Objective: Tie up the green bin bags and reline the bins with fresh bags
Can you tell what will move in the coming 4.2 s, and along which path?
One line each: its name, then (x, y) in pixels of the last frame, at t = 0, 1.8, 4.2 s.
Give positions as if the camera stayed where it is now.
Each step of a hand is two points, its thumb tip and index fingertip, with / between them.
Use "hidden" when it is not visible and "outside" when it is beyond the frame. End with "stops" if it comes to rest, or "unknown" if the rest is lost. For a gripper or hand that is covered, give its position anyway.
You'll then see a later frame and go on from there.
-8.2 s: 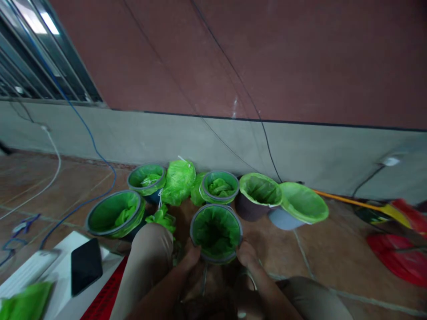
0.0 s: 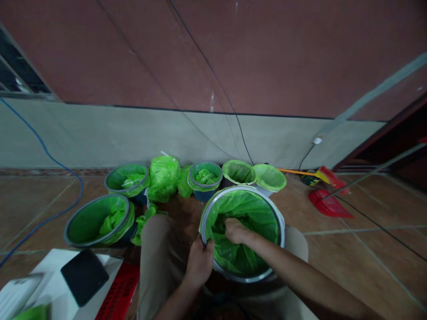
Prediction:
dark bin with grey rim: (242, 236) (239, 234) (292, 211)
fresh green bin liner: (244, 229) (241, 229) (293, 209)
left hand: (212, 240)/(214, 235) (212, 241)/(215, 240) (261, 208)/(259, 207)
right hand: (222, 232)/(221, 229) (228, 229)/(224, 227) (300, 218)/(298, 223)

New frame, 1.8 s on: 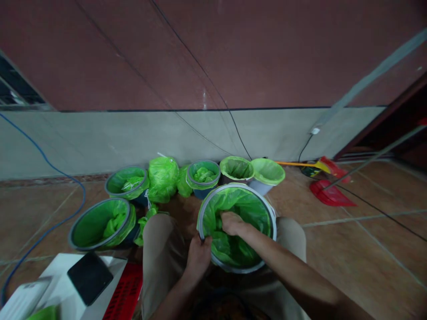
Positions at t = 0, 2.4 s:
dark bin with grey rim: (237, 229) (292, 203)
fresh green bin liner: (239, 224) (293, 201)
left hand: (210, 238)/(214, 236) (260, 202)/(258, 201)
right hand: (227, 225)/(223, 223) (299, 210)/(298, 215)

